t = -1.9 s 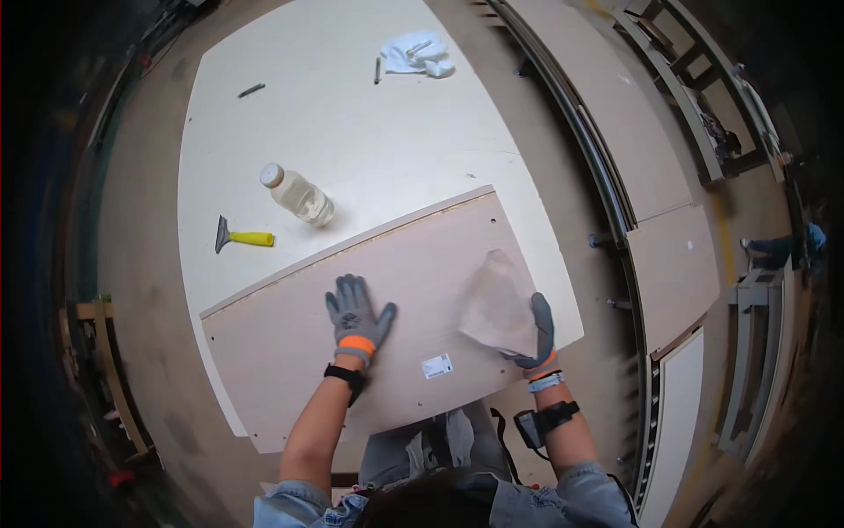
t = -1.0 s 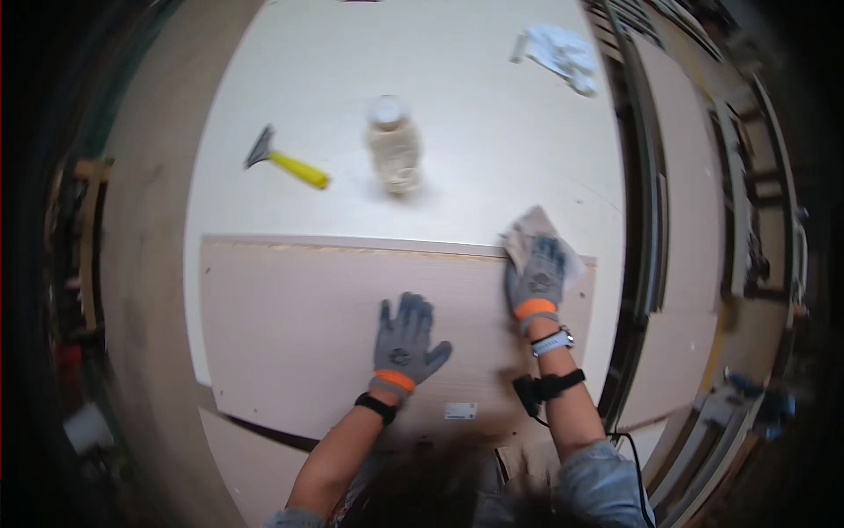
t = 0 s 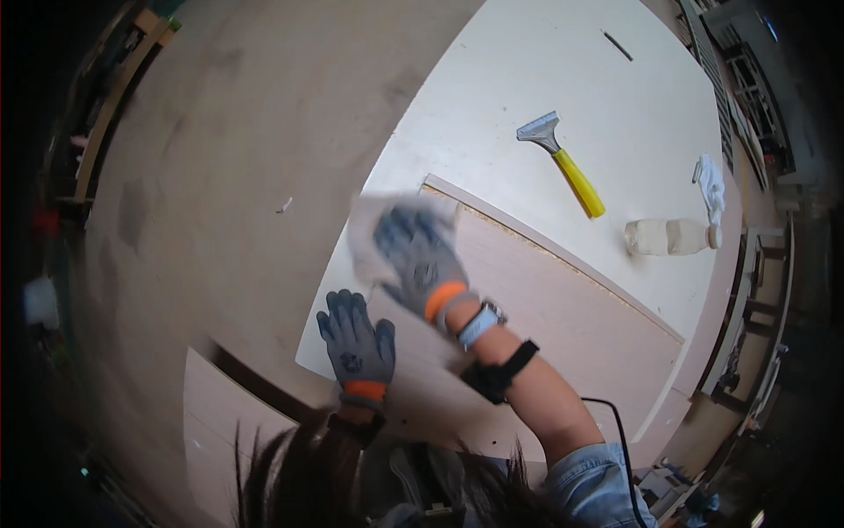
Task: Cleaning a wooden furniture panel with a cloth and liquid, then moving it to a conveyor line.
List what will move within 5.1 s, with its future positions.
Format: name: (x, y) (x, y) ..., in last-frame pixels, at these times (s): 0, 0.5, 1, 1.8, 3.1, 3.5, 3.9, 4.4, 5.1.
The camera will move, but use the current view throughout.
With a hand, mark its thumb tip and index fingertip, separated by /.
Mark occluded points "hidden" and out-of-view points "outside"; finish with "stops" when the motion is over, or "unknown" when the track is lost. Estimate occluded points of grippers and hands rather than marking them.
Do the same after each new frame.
light wooden panel: (508, 337) (508, 337) (515, 313) (517, 330) (553, 369) stops
beige wiping cloth: (389, 231) (365, 293) (379, 282) (343, 388) (472, 427) (612, 452) (618, 461) (634, 400) (637, 401)
left hand: (384, 327)/(353, 300) (326, 424)/(331, 415) (376, 405)/(382, 400) (323, 420)/(324, 398) (425, 418)/(416, 393) (535, 423)/(551, 394) (531, 416)/(548, 393) (529, 432)/(542, 402) (518, 449)/(516, 414)
right hand: (382, 281)/(380, 234) (358, 344)/(350, 307) (374, 324)/(366, 278) (346, 427)/(339, 394) (453, 451)/(470, 431) (600, 463)/(602, 453) (600, 469)/(606, 460) (621, 396)/(641, 391) (618, 404)/(641, 397)

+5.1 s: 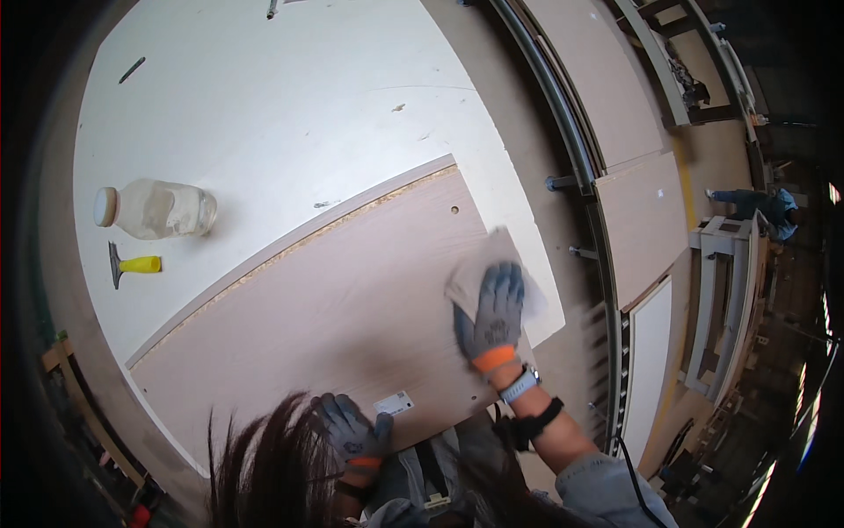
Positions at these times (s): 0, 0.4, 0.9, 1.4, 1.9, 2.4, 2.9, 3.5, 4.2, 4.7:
beige wiping cloth: (491, 275) (490, 271) (480, 170) (262, 290) (335, 296) (377, 326) (373, 343) (377, 368) (438, 311) (345, 254)
clear plastic bottle: (158, 210) (158, 210) (158, 210) (158, 210) (158, 210) (164, 189) (252, 339) (261, 393) (229, 253) (172, 202)
left hand: (382, 417)/(339, 396) (380, 414)/(336, 395) (387, 409)/(344, 393) (393, 403)/(349, 386) (227, 286)/(175, 281) (196, 179)/(159, 171) (247, 296)/(236, 258) (221, 329)/(249, 304) (275, 252)/(234, 204) (213, 195)/(172, 178)
right hand: (459, 301)/(492, 265) (461, 301)/(490, 261) (433, 191)/(457, 170) (256, 325)/(247, 296) (384, 270)/(338, 249) (442, 319)/(383, 289) (427, 327)/(356, 306) (348, 370)/(342, 333) (510, 330)/(468, 291) (320, 301)/(332, 259)

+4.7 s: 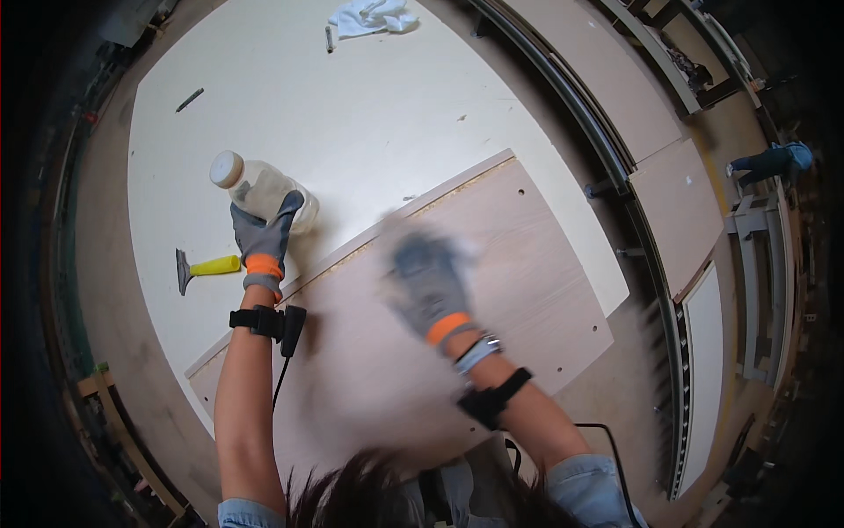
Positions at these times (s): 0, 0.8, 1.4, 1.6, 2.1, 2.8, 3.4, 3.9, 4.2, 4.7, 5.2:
light wooden panel: (409, 330) (391, 343) (366, 345) (365, 350) (346, 364) (364, 367) (387, 332) (390, 334) (390, 334) (390, 334) (369, 340)
beige wiping cloth: (422, 248) (330, 406) (296, 423) (370, 408) (312, 491) (311, 436) (368, 462) (489, 318) (465, 243) (574, 293) (548, 400)
left hand: (295, 199)/(249, 186) (291, 487)/(281, 500) (298, 487)/(306, 489) (304, 482)/(313, 478) (312, 498)/(304, 481) (292, 488)/(301, 478) (282, 490)/(284, 492) (335, 444)/(293, 432) (398, 414)/(351, 399) (394, 408)/(347, 394) (402, 442)/(372, 422)
right hand: (401, 295)/(410, 255) (350, 429)/(325, 394) (313, 454)/(293, 434) (387, 431)/(364, 410) (329, 500)/(300, 493) (324, 458)/(304, 431) (370, 487)/(364, 462) (458, 341)/(469, 315) (438, 269)/(452, 236) (549, 315)/(573, 287) (572, 399)/(556, 396)

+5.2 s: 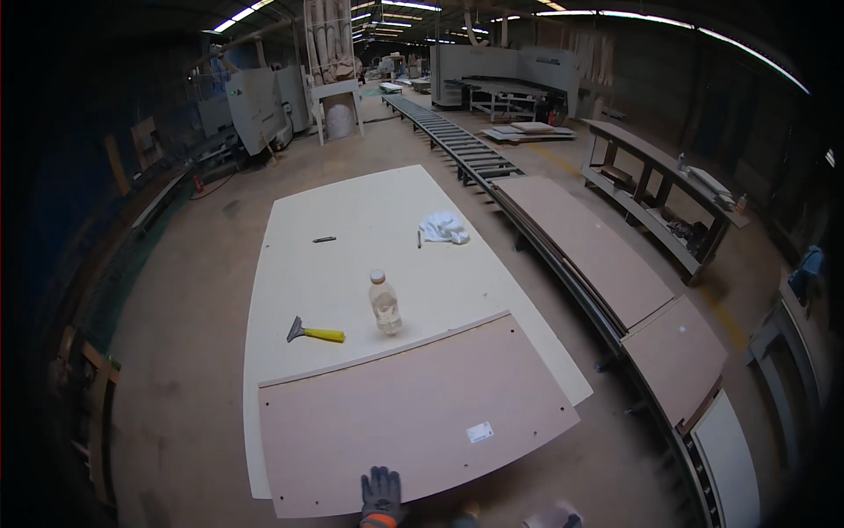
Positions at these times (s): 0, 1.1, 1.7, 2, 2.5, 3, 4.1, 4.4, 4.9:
light wooden panel: (411, 416) (396, 441) (405, 343) (416, 353) (413, 362) (424, 405) (415, 425) stops
beige wiping cloth: (551, 516) outside (587, 390) (580, 303) (550, 286) (562, 355) (522, 348) (511, 364) (471, 354)
clear plastic bottle: (384, 304) (384, 304) (384, 304) (384, 304) (384, 304) (384, 304) (384, 304) (384, 304) (398, 313)
left hand: (410, 501)/(392, 474) (288, 442)/(304, 412) (272, 322)/(249, 320) (273, 343)/(251, 337) (268, 352)/(249, 340) (292, 374)/(278, 376) (343, 381)/(329, 391) (390, 334)/(359, 312) (406, 332)/(389, 306)
right hand: (575, 512)/(560, 514) (563, 520)/(556, 518) (602, 383)/(587, 379) (590, 291)/(573, 289) (583, 276)/(568, 276) (572, 311)/(574, 327) (546, 333)/(525, 334) (518, 358)/(512, 356) (492, 345)/(471, 344)

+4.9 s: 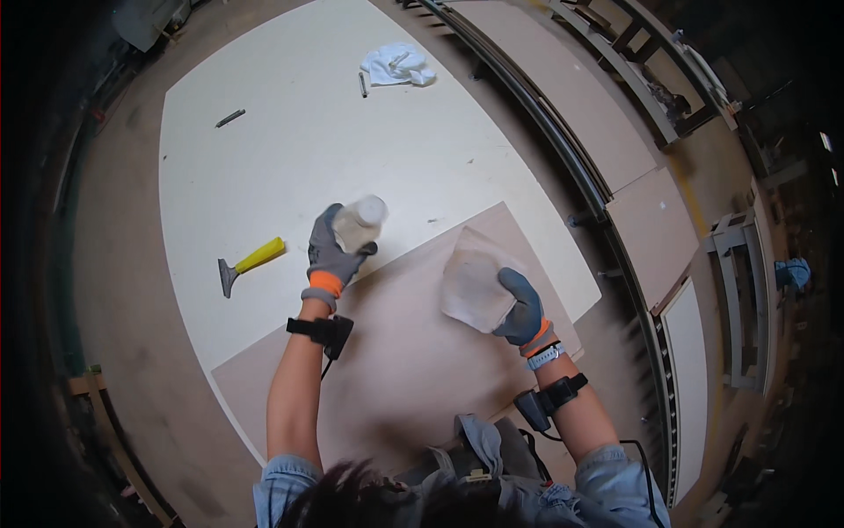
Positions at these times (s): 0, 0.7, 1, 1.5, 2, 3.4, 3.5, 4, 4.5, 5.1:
light wooden panel: (409, 350) (409, 350) (409, 350) (409, 350) (409, 350) (409, 350) (409, 350) (409, 350) (384, 364) (345, 373)
beige wiping cloth: (477, 280) (468, 307) (471, 316) (467, 302) (601, 359) (497, 206) (488, 202) (463, 211) (279, 309) (255, 323)
clear plastic bottle: (357, 224) (390, 318) (402, 331) (418, 275) (342, 199) stops
left hand: (372, 243)/(339, 209) (348, 297)/(365, 266) (352, 305)/(370, 276) (390, 294)/(365, 252) (347, 201)/(317, 184) (390, 330)/(371, 294) (391, 329)/(372, 294) (371, 353)/(341, 335) (313, 490)/(321, 494) (330, 485)/(343, 478)
right hand: (508, 270)/(474, 260) (503, 278)/(449, 281) (507, 286)/(451, 284) (504, 279)/(456, 278) (608, 354)/(599, 341) (466, 215)/(495, 198) (456, 214)/(482, 193) (454, 234)/(463, 199) (278, 344)/(276, 308) (256, 341)/(243, 313)

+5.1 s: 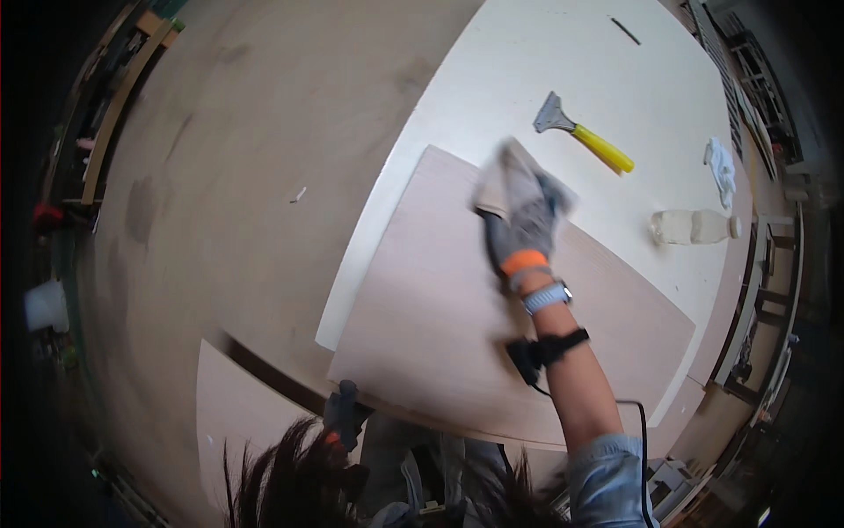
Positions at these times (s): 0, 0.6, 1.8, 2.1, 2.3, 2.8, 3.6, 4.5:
light wooden panel: (501, 310) (500, 310) (463, 364) (463, 364) (478, 373) (541, 365) (592, 373) (594, 355)
beige wiping cloth: (520, 185) (443, 153) (351, 311) (424, 403) (398, 391) (519, 429) (609, 448) (655, 373)
left hand: (337, 382)/(353, 382) (359, 371)/(374, 381) (405, 406)/(407, 394) (321, 383)/(354, 370) (324, 371)/(344, 352) (342, 363)/(355, 349) (462, 404)/(456, 422) (566, 398)/(576, 363)
right hand: (493, 196)/(515, 160) (432, 188)/(429, 149) (352, 344)/(345, 314) (439, 434)/(417, 412) (407, 423)/(393, 394) (507, 450)/(510, 429) (613, 446)/(608, 438) (638, 373)/(661, 369)

